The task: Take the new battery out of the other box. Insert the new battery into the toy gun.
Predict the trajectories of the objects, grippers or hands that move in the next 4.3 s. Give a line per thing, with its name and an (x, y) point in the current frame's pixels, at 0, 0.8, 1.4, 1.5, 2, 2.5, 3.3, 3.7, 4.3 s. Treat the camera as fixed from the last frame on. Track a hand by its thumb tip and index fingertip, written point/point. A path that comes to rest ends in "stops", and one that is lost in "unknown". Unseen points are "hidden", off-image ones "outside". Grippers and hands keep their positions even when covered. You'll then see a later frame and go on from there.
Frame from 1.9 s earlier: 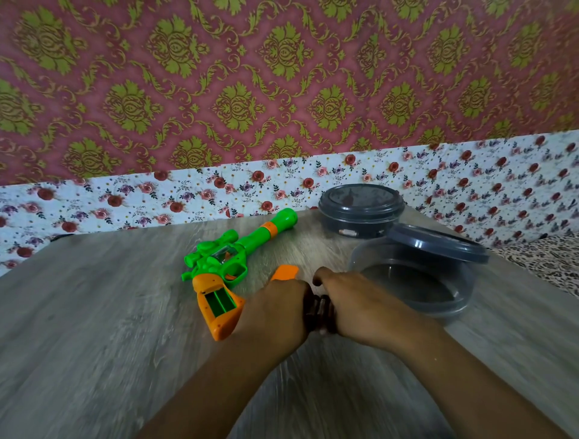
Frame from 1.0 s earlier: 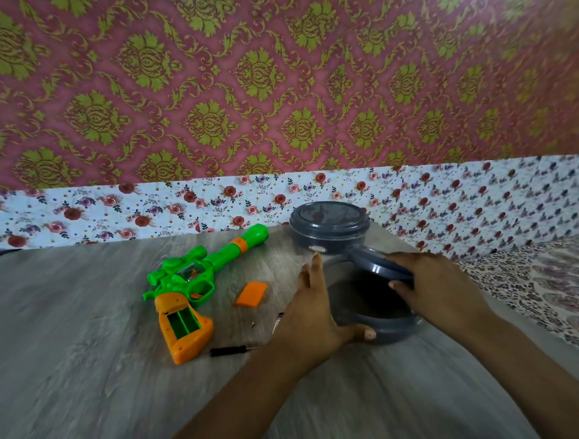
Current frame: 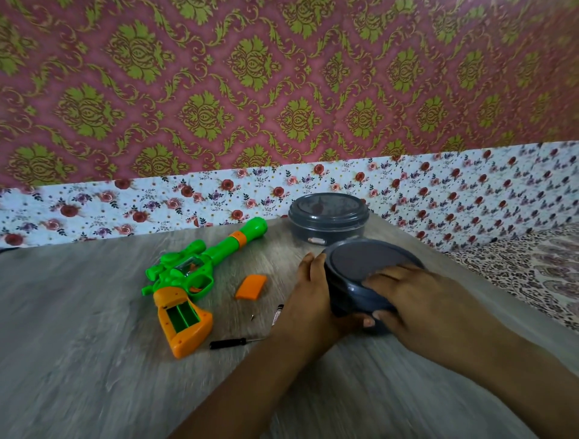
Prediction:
green and orange toy gun: (192, 270) (192, 270) (192, 270) (192, 270) (192, 270) (192, 270) (190, 272) (186, 272) (188, 253)
AA battery: hidden hidden hidden hidden hidden (299, 321) (298, 318) (297, 318) (285, 279)
round grey container lid: (373, 265) (375, 267) (371, 273) (370, 275) (369, 276) (388, 262) stops
round grey plastic container: (364, 308) (381, 307) (371, 313) (370, 314) (369, 315) (385, 305) stops
left hand: (372, 325)/(333, 244) (382, 299)/(350, 270) (344, 235)/(329, 246) (343, 233)/(330, 241) (341, 235)/(329, 246) (331, 233)/(321, 240) (197, 284)/(163, 302) (196, 290)/(162, 296) (180, 287)/(180, 294)
right hand: (362, 313)/(349, 273) (375, 267)/(372, 263) (377, 233)/(387, 244) (376, 233)/(386, 248) (378, 235)/(392, 246) (407, 212)/(416, 210) (282, 342)/(308, 320) (278, 338)/(300, 319) (280, 297)/(271, 262)

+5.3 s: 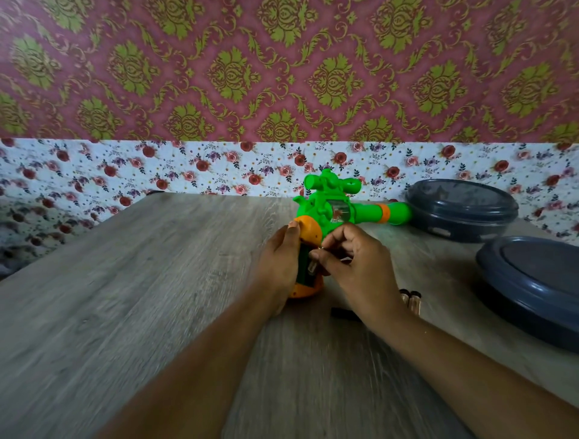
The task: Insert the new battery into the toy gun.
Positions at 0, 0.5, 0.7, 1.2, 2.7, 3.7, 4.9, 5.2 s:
AA battery: (315, 262) (307, 263) (306, 264) (304, 268) (306, 268) (310, 258) stops
AA battery: (414, 303) (414, 303) (414, 303) (414, 303) (395, 279) (304, 271) (300, 262) hidden
left hand: (293, 217)/(311, 226) (288, 219)/(308, 230) (288, 219)/(308, 229) (285, 221)/(304, 233) (287, 221)/(306, 241) (282, 213)/(309, 232) (289, 214)/(314, 236) (292, 219)/(315, 241)
right hand: (310, 249)/(323, 250) (317, 265)/(305, 242) (322, 268)/(305, 246) (328, 274)/(305, 264) (386, 298)/(397, 282) (303, 276)/(296, 266) (315, 293)/(298, 289) (317, 279)/(306, 262)

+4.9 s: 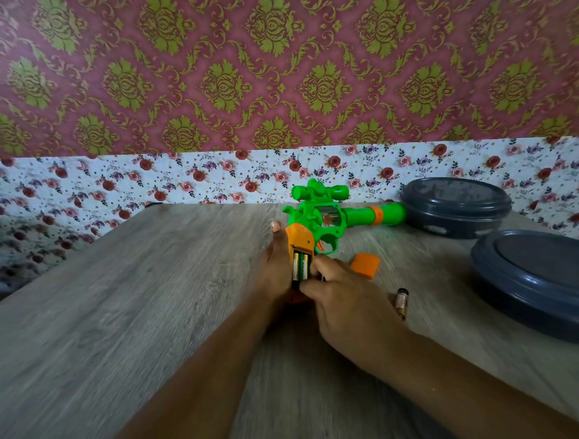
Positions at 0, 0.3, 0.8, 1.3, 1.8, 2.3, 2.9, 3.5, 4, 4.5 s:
AA battery: (401, 303) (401, 303) (401, 303) (401, 303) (401, 303) (377, 279) (309, 267) (300, 259) (296, 261) (300, 264)
left hand: (284, 220)/(310, 240) (287, 224)/(312, 245) (293, 249)/(306, 252) (299, 245)/(307, 240) (298, 247)/(307, 241) (298, 244)/(307, 247) (299, 251)/(305, 257) (272, 219)/(311, 236) (271, 219)/(301, 232) (273, 220)/(309, 240)
right hand: (313, 296)/(297, 293) (315, 282)/(303, 266) (338, 274)/(299, 245) (367, 239)/(355, 235) (394, 322)/(390, 287) (374, 284)/(376, 276) (297, 285)/(296, 272) (304, 271)/(302, 274) (313, 278)/(304, 287) (359, 269)/(371, 250)

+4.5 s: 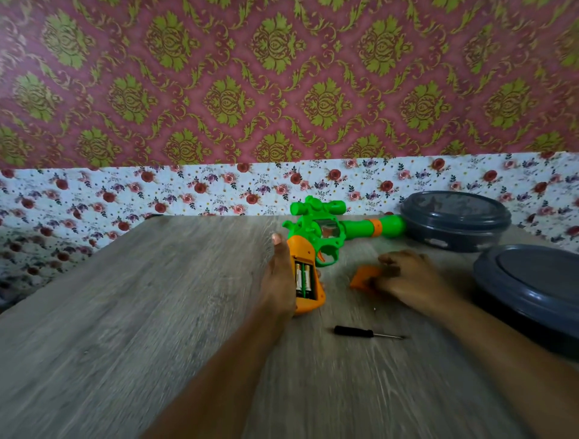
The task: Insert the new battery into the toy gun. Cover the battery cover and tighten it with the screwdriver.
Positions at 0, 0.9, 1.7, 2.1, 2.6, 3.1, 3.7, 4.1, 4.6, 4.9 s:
green and orange toy gun: (322, 232) (321, 224) (324, 231) (320, 232) (323, 231) (327, 231) (326, 229) (339, 225) stops
orange battery cover: (365, 278) (335, 255) (307, 274) (306, 272) (308, 274) (312, 275) (312, 271) (324, 278) stops
tiny metal screw: (375, 309) (375, 309) (375, 309) (375, 309) (375, 312) (374, 311) (358, 285) (323, 266) (329, 269) (331, 269)
left hand: (277, 234)/(312, 254) (276, 232)/(311, 250) (293, 252)/(310, 255) (290, 251)/(311, 253) (299, 253)/(307, 248) (304, 256)/(308, 240) (296, 246)/(305, 240) (315, 248)/(329, 235) (317, 249)/(322, 236) (317, 250)/(322, 237)
right hand: (362, 284)/(374, 264) (329, 284)/(337, 226) (312, 288)/(308, 260) (369, 266)/(365, 267) (370, 311)/(367, 303) (370, 312)/(368, 308) (356, 283)/(355, 286) (322, 267)/(322, 264) (330, 268)/(324, 268) (333, 269)/(329, 269)

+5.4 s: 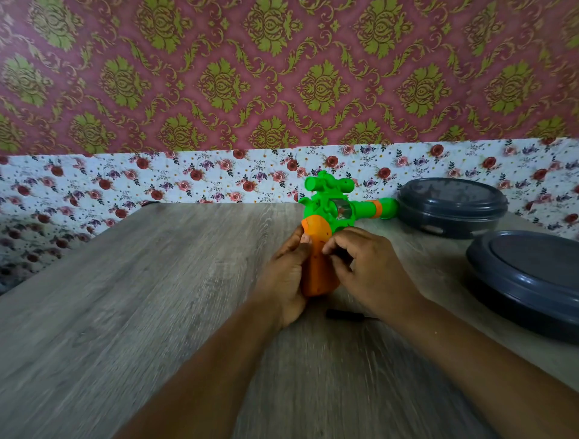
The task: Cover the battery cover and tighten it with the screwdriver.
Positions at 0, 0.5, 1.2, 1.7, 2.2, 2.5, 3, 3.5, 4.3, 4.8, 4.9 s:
green and orange toy gun: (334, 213) (340, 209) (341, 212) (313, 215) (311, 215) (315, 210) (319, 213) (319, 212) (325, 211) stops
orange battery cover: (318, 262) (323, 266) (323, 267) (299, 258) (300, 258) (302, 258) (305, 258) (306, 259) (310, 260) stops
small black screwdriver: (357, 316) (357, 316) (357, 316) (341, 315) (347, 237) (337, 242) (331, 238) (326, 245) (325, 252) (326, 246) (326, 247)
tiny metal screw: (324, 253) (326, 253) (326, 259) (289, 252) (289, 253) (291, 253) (295, 253) (295, 254) hidden hidden hidden
left hand: (312, 235)/(321, 223) (321, 238)/(326, 221) (318, 238)/(318, 222) (281, 229)/(303, 234) (268, 227)/(304, 236) (263, 221)/(304, 232) (269, 221)/(305, 227) (268, 218)/(302, 228) (278, 218)/(315, 225) stops
right hand: (333, 257)/(324, 255) (328, 251)/(323, 249) (317, 260)/(333, 263) (336, 323)/(341, 311) (346, 232)/(341, 237) (334, 236)/(328, 235) (331, 238)/(323, 232) (327, 238)/(317, 240) (325, 241)/(350, 261) (320, 246)/(320, 243) (317, 245)/(322, 241)

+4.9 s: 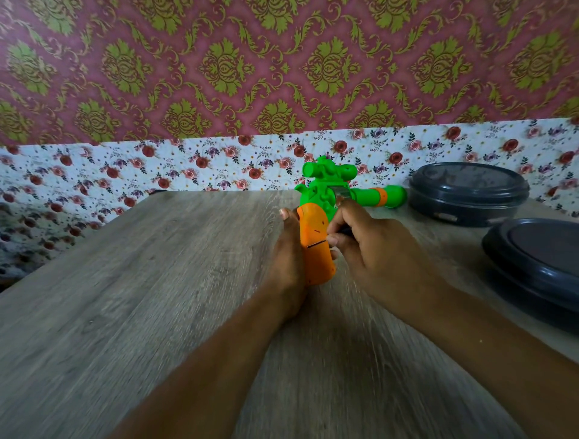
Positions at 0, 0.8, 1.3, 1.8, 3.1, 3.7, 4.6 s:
left hand: (285, 208)/(319, 210) (289, 206)/(327, 214) (287, 209)/(326, 213) (286, 210)/(325, 215) (291, 201)/(322, 208) (296, 207)/(336, 218) (293, 211)/(335, 220)
right hand: (321, 235)/(327, 231) (322, 228)/(336, 229) (330, 229)/(334, 227) (322, 236)/(341, 241) (317, 245)/(340, 254) (319, 233)/(324, 242) (325, 231)/(326, 216)

